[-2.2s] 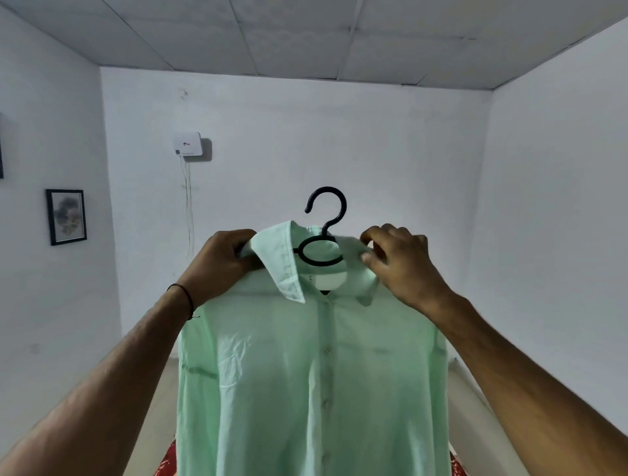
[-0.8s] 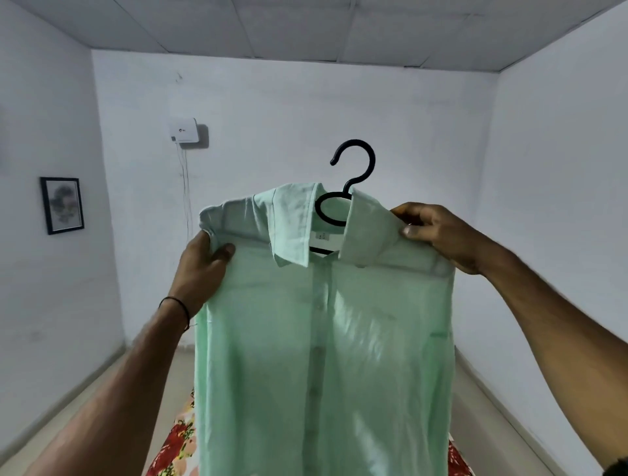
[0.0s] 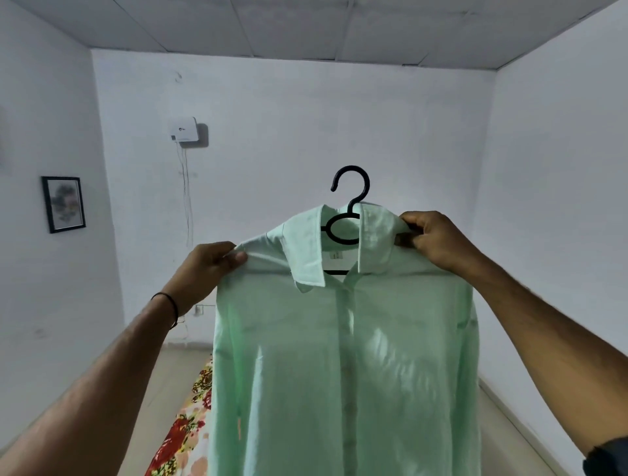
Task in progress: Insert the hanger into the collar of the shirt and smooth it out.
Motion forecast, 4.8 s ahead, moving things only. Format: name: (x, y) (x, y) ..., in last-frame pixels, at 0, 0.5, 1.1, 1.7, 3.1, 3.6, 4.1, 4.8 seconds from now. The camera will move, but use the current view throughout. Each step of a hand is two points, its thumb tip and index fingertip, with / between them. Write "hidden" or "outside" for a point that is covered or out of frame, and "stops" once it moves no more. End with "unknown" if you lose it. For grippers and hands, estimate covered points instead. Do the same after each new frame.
mint green button-up shirt: (345, 353) (320, 379) (328, 374) (340, 368) (250, 459) (262, 461) (288, 444) (296, 471)
black plastic hanger: (345, 231) (334, 259) (342, 250) (348, 249) (241, 349) (261, 349) (287, 364) (295, 406)
left hand: (246, 254)/(223, 269) (218, 254)/(210, 276) (219, 255)/(226, 272) (230, 247)/(238, 260) (165, 354)/(170, 355) (209, 367)/(206, 373) (252, 387)/(250, 389) (257, 429)/(259, 429)
right hand: (391, 239)/(392, 238) (414, 292)/(410, 299) (434, 293)/(433, 290) (443, 267)/(436, 263) (371, 340)/(372, 361) (332, 356)/(335, 369) (324, 372)/(326, 380) (330, 432)/(329, 430)

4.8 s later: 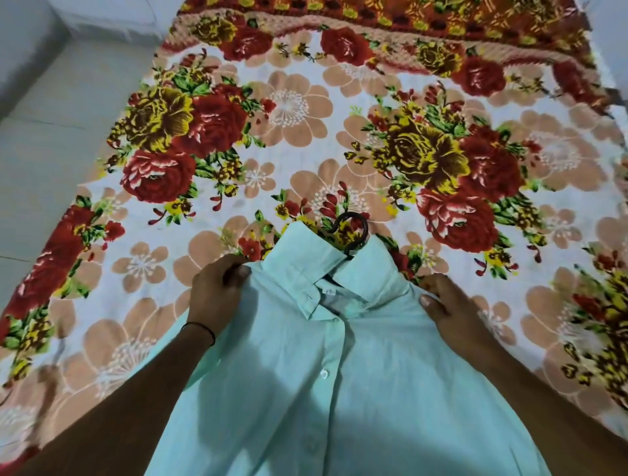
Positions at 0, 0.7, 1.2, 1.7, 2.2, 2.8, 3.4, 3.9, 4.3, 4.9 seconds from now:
mint green button-up shirt: (329, 383) (320, 410) (323, 418) (321, 419) (318, 421) (318, 426) stops
black plastic hanger: (343, 259) (322, 302) stops
left hand: (243, 269)/(249, 264) (306, 235)/(292, 244) (294, 255)/(283, 260) (277, 244)/(287, 257) (295, 247)/(278, 260) (259, 260)/(274, 251) (281, 246)/(272, 252) (285, 253)/(283, 257) (290, 270)/(282, 257) (282, 275)/(270, 264)
right hand: (422, 298)/(419, 291) (358, 247)/(370, 251) (395, 275)/(398, 276) (409, 259)/(394, 259) (392, 287)/(390, 290) (424, 303)/(404, 281) (412, 293)/(406, 287) (380, 272)/(385, 269) (380, 266)/(400, 280) (376, 287)/(387, 275)

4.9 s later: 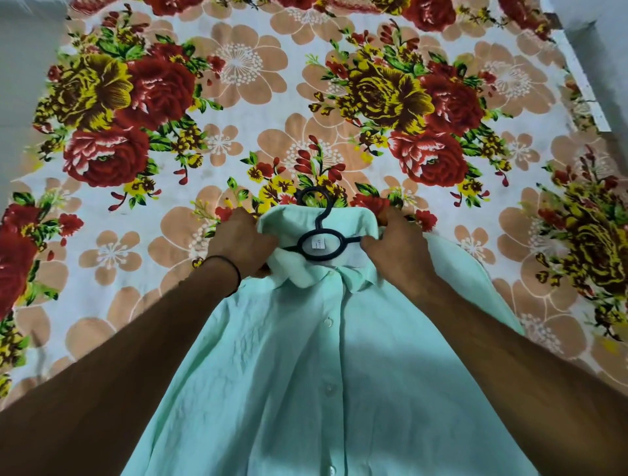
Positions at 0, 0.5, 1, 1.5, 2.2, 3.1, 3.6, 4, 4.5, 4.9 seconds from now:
mint green button-up shirt: (332, 373) (332, 370) (331, 370) (328, 365) (330, 363) (331, 360) (330, 408) (332, 449) outside outside
black plastic hanger: (322, 245) (322, 245) (323, 239) (323, 218) (330, 222) stops
left hand: (269, 237)/(255, 230) (234, 210)/(242, 212) (253, 252)/(246, 240) (234, 221)/(234, 216) (239, 221)/(254, 211) (244, 190)/(250, 210) (255, 411)/(264, 388) outside outside outside
right hand: (364, 233)/(372, 219) (394, 213)/(385, 204) (391, 237)/(396, 227) (411, 232)/(414, 223) (419, 217)/(415, 218) (390, 191)/(389, 211) (390, 350)/(391, 324) outside outside outside

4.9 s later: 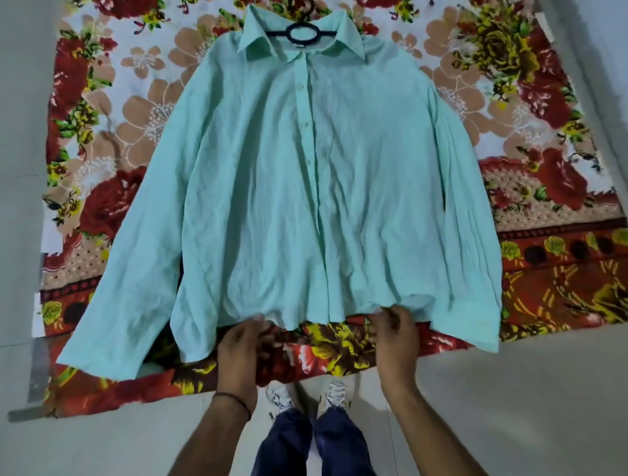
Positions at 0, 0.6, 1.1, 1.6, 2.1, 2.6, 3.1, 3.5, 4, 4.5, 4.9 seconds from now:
mint green button-up shirt: (306, 177) (315, 176) (310, 178) (313, 182) (314, 184) (317, 189) (315, 188) (315, 186) (318, 190) (320, 185) (317, 185)
left hand: (261, 320)/(266, 322) (186, 292)/(194, 280) (271, 323)/(271, 315) (249, 315)/(254, 312) (284, 323)/(285, 309) (277, 345)/(284, 342) (300, 335)/(307, 347) (312, 308)/(318, 316) (321, 336)/(330, 366) (313, 311)/(325, 331) (240, 265)/(198, 271)
right hand: (379, 311)/(377, 308) (485, 282)/(475, 277) (367, 305)/(363, 308) (414, 311)/(411, 309) (348, 305)/(347, 305) (378, 317)/(381, 320) (331, 318)/(335, 328) (352, 326)/(352, 326) (340, 341)/(340, 349) (355, 301)/(372, 340) (423, 251)/(446, 247)

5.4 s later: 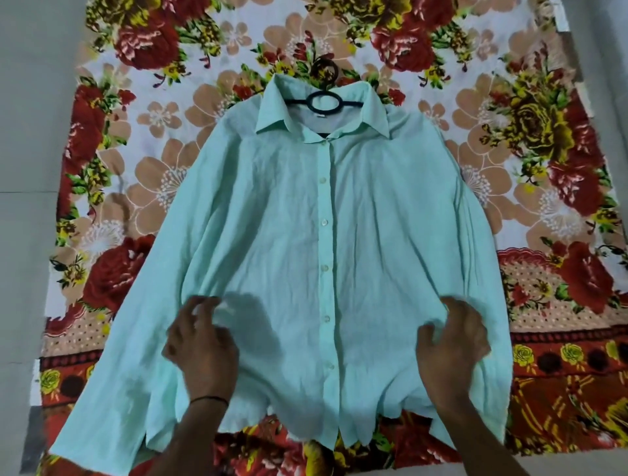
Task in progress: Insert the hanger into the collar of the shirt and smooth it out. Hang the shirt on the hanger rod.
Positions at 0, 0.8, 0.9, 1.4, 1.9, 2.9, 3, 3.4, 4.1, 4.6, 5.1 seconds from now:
mint green button-up shirt: (322, 270) (324, 256) (325, 251) (330, 223) (329, 220) hidden hidden hidden hidden hidden hidden
left hand: (222, 338)/(219, 304) (298, 232)/(290, 206) (299, 200)/(289, 172) (251, 117)/(248, 104) (259, 105)/(256, 105) unknown
right hand: (430, 325)/(444, 302) (352, 229)/(355, 203) (344, 198)/(347, 174) (384, 116)/(381, 109) (366, 108)/(370, 104) unknown

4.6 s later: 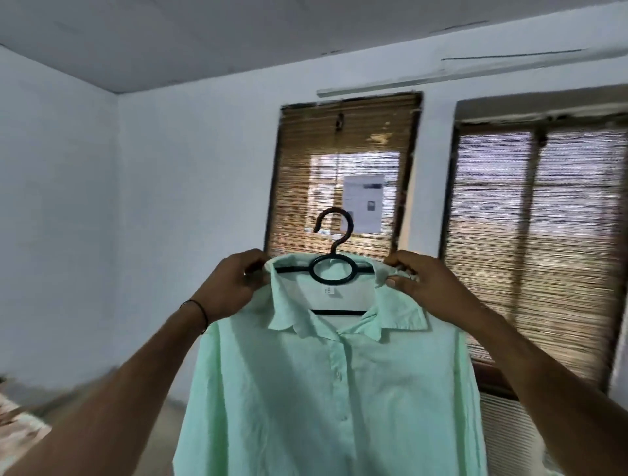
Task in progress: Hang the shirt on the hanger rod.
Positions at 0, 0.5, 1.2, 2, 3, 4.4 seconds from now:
mint green button-up shirt: (336, 383) (461, 408) outside hidden hidden hidden
black plastic hanger: (333, 270) (483, 284) outside hidden hidden hidden
left hand: (268, 274)/(273, 273) (410, 278)/(412, 277) outside unknown
right hand: (387, 282)/(384, 273) (565, 290)/(559, 305) outside unknown

